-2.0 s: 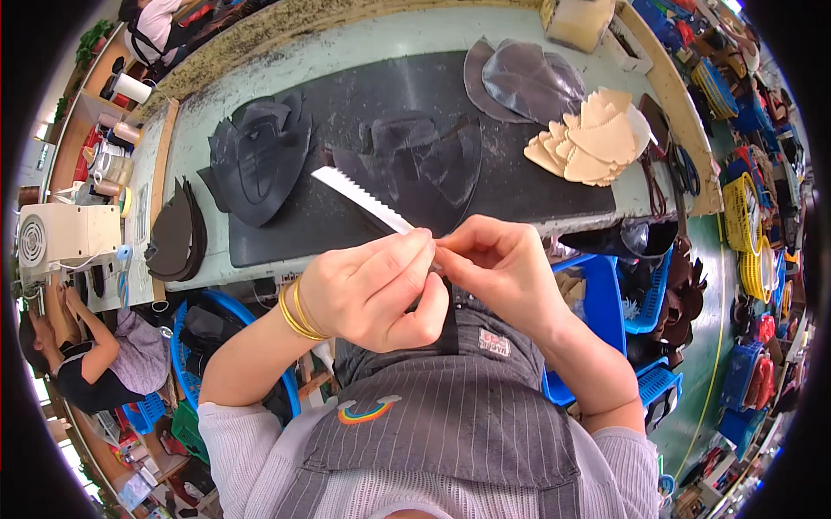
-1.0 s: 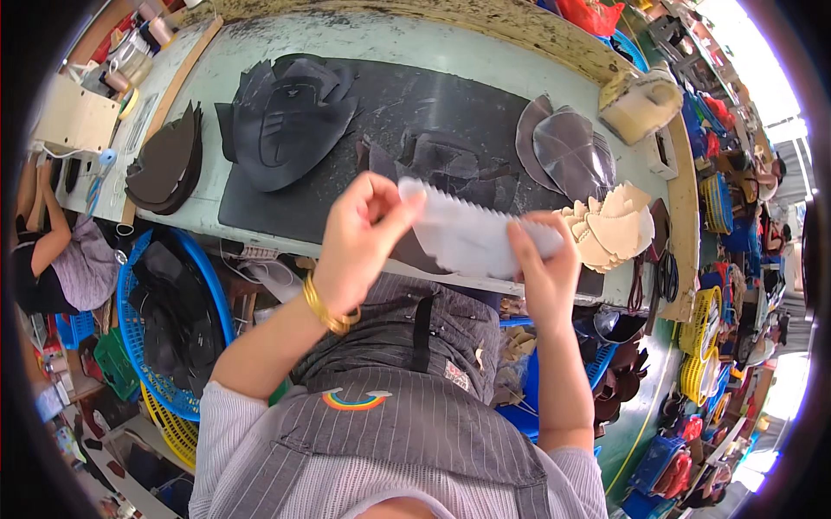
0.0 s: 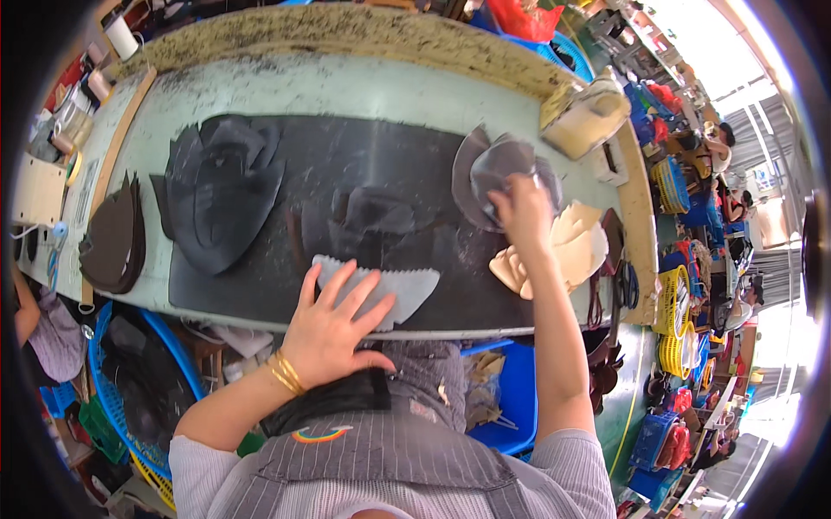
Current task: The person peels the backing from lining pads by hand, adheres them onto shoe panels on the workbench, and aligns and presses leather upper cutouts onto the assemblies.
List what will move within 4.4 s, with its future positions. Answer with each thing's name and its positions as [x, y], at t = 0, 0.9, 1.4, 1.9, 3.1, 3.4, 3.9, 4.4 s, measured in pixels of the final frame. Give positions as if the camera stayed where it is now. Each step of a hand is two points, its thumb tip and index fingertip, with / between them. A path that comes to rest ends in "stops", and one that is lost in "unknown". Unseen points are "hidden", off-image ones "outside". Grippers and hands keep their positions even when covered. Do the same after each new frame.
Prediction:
white serrated lining pad: [390, 288] [305, 275] [305, 275] [305, 275] hidden hidden hidden hidden
brown leather upper cutout: [509, 173] [353, 267] [326, 295] [366, 365] [379, 262] [380, 266] [389, 282] [394, 279]
left hand: [389, 365]/[387, 303] [392, 288]/[403, 268] [413, 340]/[388, 345] [362, 303]/[376, 303] [319, 236]/[312, 220] [323, 242]/[315, 222] [387, 280]/[395, 229] [392, 293]/[403, 247]
right hand: [491, 193]/[504, 183] [419, 286]/[411, 270] [446, 310]/[444, 305] [520, 391]/[526, 388] [421, 258]/[418, 257] [423, 261]/[420, 260] [422, 266]/[424, 264] [465, 238]/[474, 239]

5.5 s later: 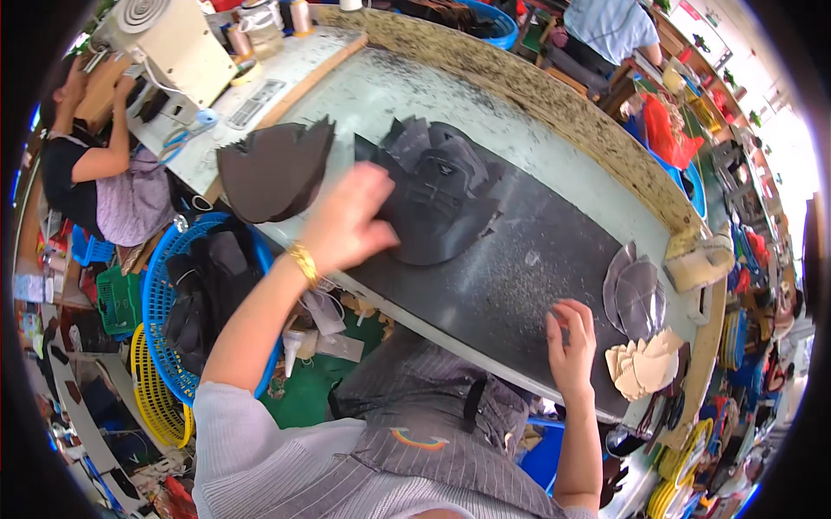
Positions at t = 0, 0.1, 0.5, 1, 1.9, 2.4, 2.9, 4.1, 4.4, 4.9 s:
bunch of black shoe panels: [435, 192] [435, 192] [456, 194] [388, 143] [430, 183] [428, 183] [428, 183] [325, 60] [377, 85] [416, 57]
black shoe panel: hidden hidden hidden [517, 292] [535, 301] [545, 306] [548, 300] stops
small black scrap: hidden hidden hidden hidden hidden hidden [601, 317] [510, 251] [484, 233] [584, 197]
left hand: [363, 231]/[363, 189] [409, 260]/[416, 223] [470, 250]/[474, 238] [360, 106]/[350, 95] [418, 202]/[436, 194] [514, 355]/[530, 345] [519, 360]/[531, 341] [281, 54]/[289, 55] [285, 89]/[307, 72] [330, 90]/[349, 81]
right hand: [550, 322]/[556, 311] [545, 324]/[550, 314] [491, 267]/[490, 256] [553, 320]/[547, 326] [529, 331]/[526, 322] [547, 348]/[561, 334] [600, 325]/[601, 317] [460, 236]/[462, 230] [488, 242]/[487, 238] [593, 205]/[594, 199]

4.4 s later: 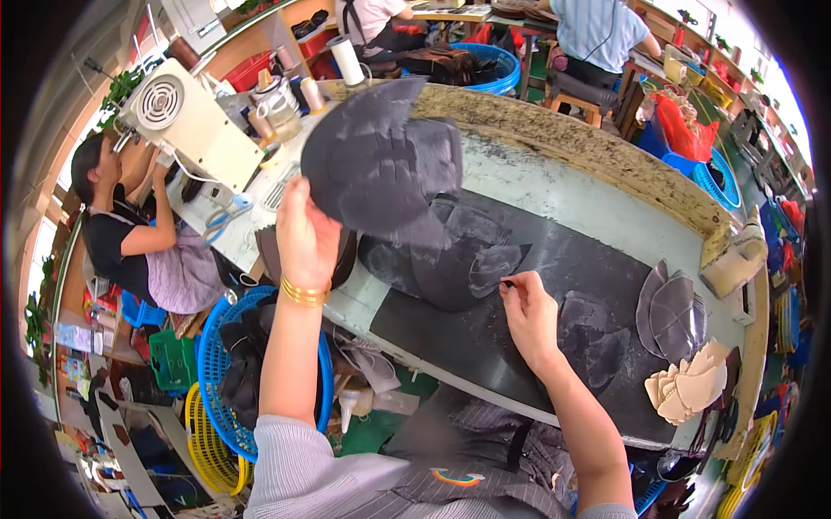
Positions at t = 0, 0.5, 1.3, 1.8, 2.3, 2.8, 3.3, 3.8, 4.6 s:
bunch of black shoe panels: [380, 162] [412, 128] [443, 243] stops
small black scrap: [506, 283] [602, 226] [613, 261] stops
white serrated lining pad: hidden hidden [702, 377] [709, 371] [663, 419] [588, 408] [584, 450] [597, 369] [569, 367]
tan backing paper: hidden hidden hidden hidden hidden hidden [605, 475] [565, 451] hidden
brown leather upper cutout: [677, 317] [677, 317] [677, 317] [677, 317] [677, 317] [677, 317] [677, 317] [677, 317] [674, 296]
left hand: [299, 182]/[315, 163] [340, 175]/[354, 165] [566, 420]/[584, 392] [599, 431]/[607, 410] [644, 406]/[653, 397] [603, 430]/[616, 419] [562, 397]/[563, 408] [565, 359]/[566, 336] [559, 411]/[575, 388]
right hand: [511, 290]/[510, 287] [613, 232]/[613, 225] [618, 264]/[618, 263] [687, 399]/[697, 380] [646, 409]/[661, 392] [617, 428]/[625, 419] [620, 451]/[602, 445] [611, 380]/[623, 367] [658, 317]/[664, 313]

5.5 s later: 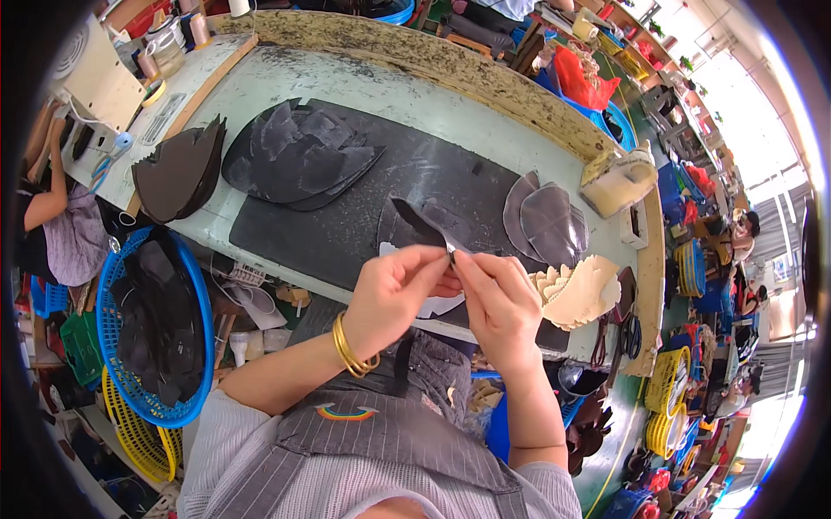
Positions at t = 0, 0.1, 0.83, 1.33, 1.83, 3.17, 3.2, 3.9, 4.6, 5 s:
brown leather upper cutout: [426, 227] [415, 225] [449, 284] [489, 292] [445, 310] [439, 273] [438, 278] [421, 256] [484, 292] hidden
clear backing film: hidden hidden [495, 281] [502, 441] hidden hidden hidden hidden hidden hidden
black shoe panel: [301, 151] [301, 151] [301, 151] [301, 151] [301, 151] [301, 151] [301, 151] [307, 151] [438, 246] [425, 230]
left hand: [443, 268]/[456, 261] [441, 272]/[452, 264] [470, 304]/[465, 302] [474, 312]/[477, 302] [417, 314]/[425, 315] [439, 286]/[453, 240] [440, 287]/[454, 241] [283, 190]/[283, 173] [417, 311]/[434, 289] [553, 326]/[553, 298]
right hand: [460, 283]/[465, 255] [463, 277]/[462, 255] [499, 286]/[503, 289] [527, 402]/[532, 394] [493, 309]/[459, 291] [482, 280]/[483, 287] [481, 281]/[483, 287] [420, 263]/[429, 261] [550, 322]/[562, 306] [589, 309]/[590, 304]

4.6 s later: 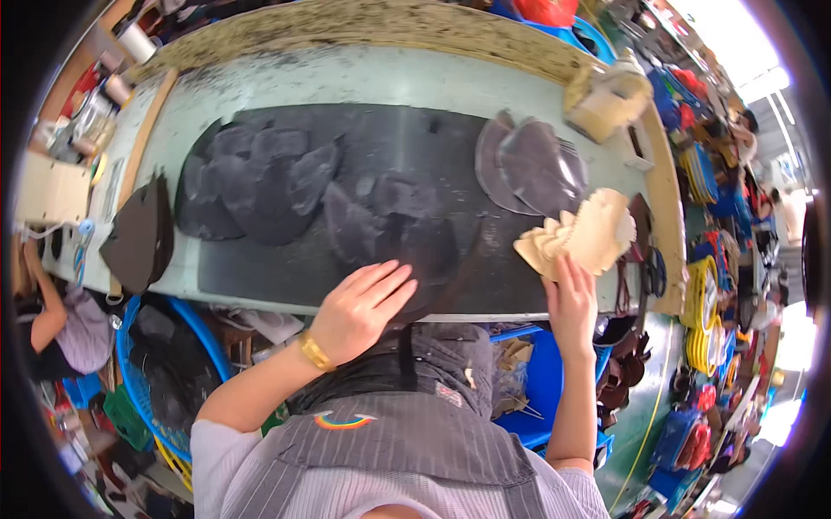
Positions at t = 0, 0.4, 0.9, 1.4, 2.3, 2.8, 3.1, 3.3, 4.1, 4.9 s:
black shoe panel: [393, 236] [373, 225] stops
white serrated lining pad: [599, 231] [592, 225] [444, 220] [397, 263] [405, 268] [397, 281] [407, 278] [409, 287] stops
brown leather upper cutout: [540, 165] [540, 165] [540, 165] [540, 165] [540, 165] [540, 165] [519, 142] [431, 175] [353, 258] [359, 388]
left hand: [396, 311]/[407, 283] [556, 292]/[549, 257] [487, 268]/[496, 250] [454, 313]/[462, 290] [360, 265]/[362, 242] [354, 274]/[357, 240] [395, 261]/[389, 231] [419, 228]/[423, 213] [414, 301]/[417, 290] [435, 313]/[443, 302]
right hand: [555, 278]/[564, 258] [596, 256]/[596, 248] [504, 265]/[508, 246] [481, 291]/[479, 291] [432, 271]/[445, 251] [449, 238]/[480, 225] [505, 171]/[507, 167] [455, 223]/[457, 210] [437, 307]/[434, 293] [545, 380]/[544, 372]

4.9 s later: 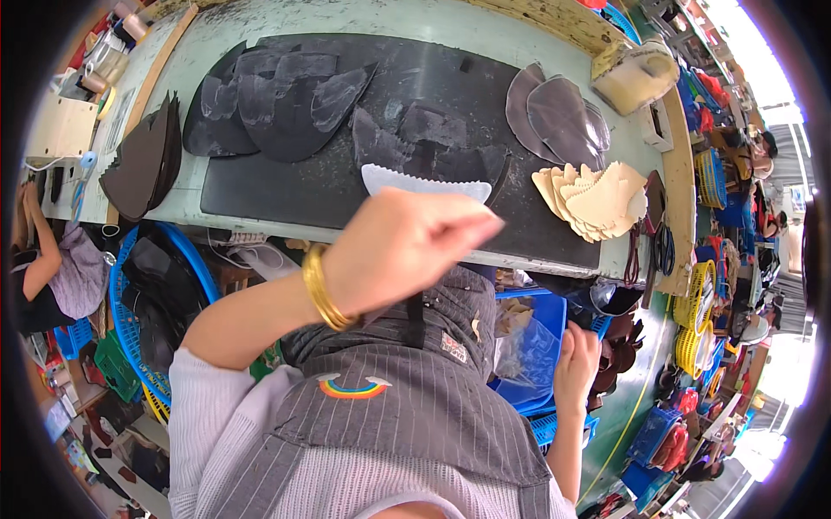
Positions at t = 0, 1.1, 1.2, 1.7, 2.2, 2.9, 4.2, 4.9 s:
brown leather upper cutout: [377, 311] [424, 184] [427, 182] [420, 180] [430, 194] [419, 187] hidden hidden
tan-backed serrated lining pad: hidden [603, 178] [603, 178] [603, 178] [603, 178] [603, 178] [621, 183] [555, 124]
left hand: [471, 233]/[478, 225] [367, 161]/[360, 147] [370, 161]/[362, 146] [367, 156]/[355, 141] [427, 193]/[439, 146] [332, 186]/[340, 143] [554, 214]/[570, 186] [495, 204]/[512, 191]
right hand: [556, 339]/[554, 333] [468, 182]/[462, 182] [470, 183]/[464, 182] [464, 179]/[461, 175] [469, 189]/[477, 191] [552, 167]/[565, 168] [607, 211]/[605, 209] [502, 221]/[528, 189]

